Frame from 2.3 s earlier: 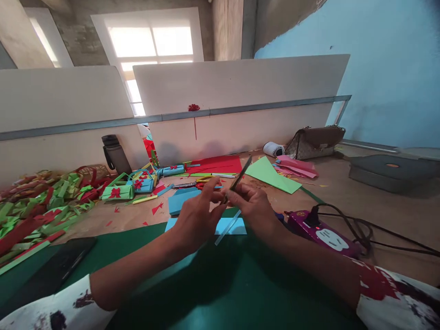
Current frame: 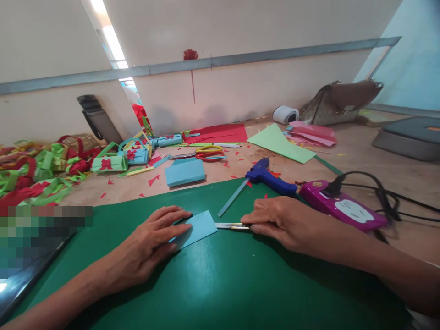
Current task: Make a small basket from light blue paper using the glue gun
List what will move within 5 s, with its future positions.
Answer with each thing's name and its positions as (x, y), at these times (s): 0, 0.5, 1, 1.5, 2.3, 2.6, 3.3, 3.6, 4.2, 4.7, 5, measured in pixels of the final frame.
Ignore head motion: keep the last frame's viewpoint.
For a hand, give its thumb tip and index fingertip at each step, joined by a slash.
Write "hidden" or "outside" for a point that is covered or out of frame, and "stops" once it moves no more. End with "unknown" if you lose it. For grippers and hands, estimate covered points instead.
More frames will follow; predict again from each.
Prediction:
gold and black craft knife: (242, 226) (237, 228) (236, 227) (236, 229) (230, 233) (226, 233) (222, 220) (222, 222) (219, 226) (210, 236) (203, 240)
folded light blue paper strip: (187, 233) (182, 238) (180, 238) (179, 240) (177, 242) (176, 240) (157, 263) (157, 265) (157, 265) (159, 264) (159, 262)
left hand: (173, 241)/(194, 228) (164, 243)/(197, 226) (166, 240)/(197, 225) (168, 241)/(199, 226) (167, 243)/(198, 226) (166, 244)/(197, 226) (172, 241)/(197, 225) (175, 242)/(199, 225) (172, 242)/(198, 223) stops
right hand: (249, 226)/(257, 239) (248, 231)/(239, 235) (245, 230)/(239, 237) (245, 231)/(237, 237) (237, 232)/(241, 244) (234, 233)/(234, 244) (229, 218)/(224, 227) (231, 220)/(225, 229) (230, 223)/(222, 231) (220, 231)/(221, 243) (214, 237)/(211, 248)

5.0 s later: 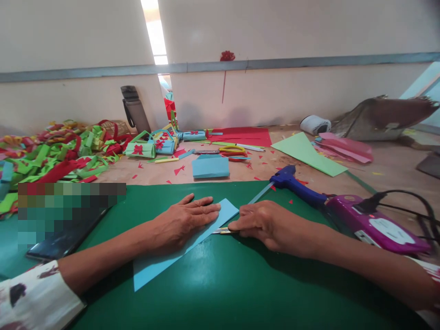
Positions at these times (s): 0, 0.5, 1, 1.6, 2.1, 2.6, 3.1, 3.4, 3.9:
gold and black craft knife: (230, 231) (219, 240) (229, 225) (230, 225) (228, 226) (212, 234) (199, 245) (199, 250) (197, 262)
folded light blue paper strip: (188, 243) (188, 245) (202, 227) (208, 221) (209, 220) stops
left hand: (197, 230)/(225, 217) (200, 228)/(223, 217) (214, 215)/(235, 207) (191, 225)/(213, 215) stops
right hand: (241, 230)/(236, 240) (230, 238)/(226, 248) (239, 225)/(230, 232) (241, 225)/(237, 234) (239, 224)/(236, 234) (224, 232)/(217, 241) (213, 242)/(207, 251) (214, 247)/(207, 256) (218, 258)/(209, 269)

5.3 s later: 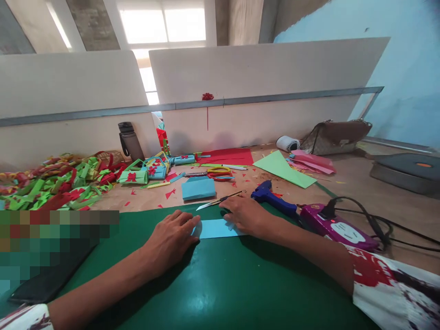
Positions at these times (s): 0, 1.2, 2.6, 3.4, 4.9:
folded light blue paper strip: (214, 228) (197, 233) (209, 242) stops
left hand: (194, 236)/(200, 220) (172, 209)/(171, 218) (193, 248)/(191, 259) (184, 241)/(182, 254) (186, 239)/(179, 251)
right hand: (226, 217)/(222, 214) (207, 246)/(205, 219) (230, 248)/(232, 253) (228, 236)/(239, 244) (242, 235)/(249, 242)

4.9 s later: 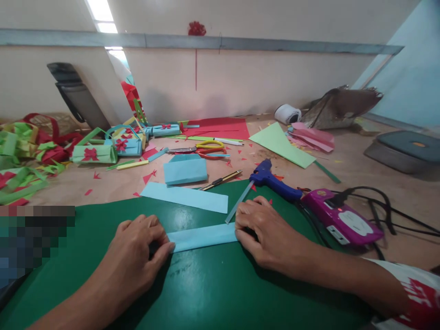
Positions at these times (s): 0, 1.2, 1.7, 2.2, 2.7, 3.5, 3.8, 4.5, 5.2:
left hand: (173, 240)/(164, 253) (170, 242)/(163, 252) (165, 240)/(160, 256) (167, 242)/(172, 240) (167, 247)/(208, 243) (166, 248)/(199, 246) (178, 255)/(203, 246) (155, 256)/(153, 264) (143, 247)/(135, 265)
right hand: (242, 230)/(251, 241) (239, 227)/(247, 240) (238, 227)/(247, 240) (240, 226)/(239, 236) (234, 255)/(205, 242) (271, 247)/(250, 236) (249, 244)/(232, 242) (231, 244)/(217, 252) (231, 244)/(218, 251)

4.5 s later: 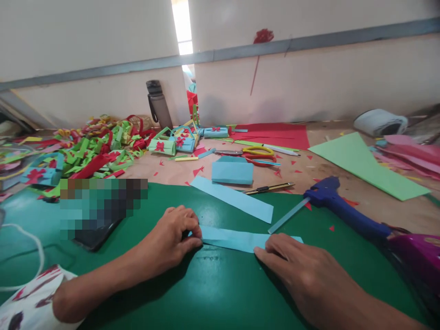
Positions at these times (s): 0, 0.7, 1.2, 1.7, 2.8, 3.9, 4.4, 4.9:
left hand: (199, 238)/(197, 244) (191, 228)/(184, 239) (189, 228)/(184, 238) (187, 230)/(209, 216) (165, 245)/(186, 236) (213, 265)/(224, 251) (191, 262)/(198, 248) (204, 250)/(207, 244)
right hand: (275, 256)/(256, 258) (274, 256)/(258, 258) (276, 256)/(263, 267) (274, 257)/(260, 265) (279, 262)/(260, 267) (320, 276)/(287, 259) (336, 281)/(311, 264) (306, 260)/(296, 260)

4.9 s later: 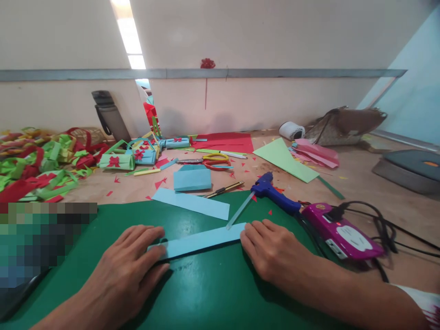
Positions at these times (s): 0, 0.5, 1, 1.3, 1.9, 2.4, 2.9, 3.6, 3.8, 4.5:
folded light blue paper strip: (201, 241) (209, 241) (209, 244) (209, 245) (208, 244) (210, 243) (210, 243) (210, 246) (210, 245) (210, 249)
left hand: (166, 262)/(169, 254) (189, 249)/(191, 254) (184, 247)/(189, 257) (184, 245)/(180, 263) (182, 240)/(175, 254) (182, 239)/(174, 253) (182, 238)/(174, 253) (182, 240)/(176, 252) (182, 246)/(178, 256) (182, 246)/(178, 263)
right hand: (252, 242)/(247, 244) (248, 247)/(245, 252) (238, 242)/(241, 257) (237, 239)/(242, 253) (236, 231)/(245, 243) (249, 233)/(245, 240) (253, 242)/(241, 234) (242, 235)/(250, 246) (242, 242)/(247, 248) (242, 239)/(252, 251)

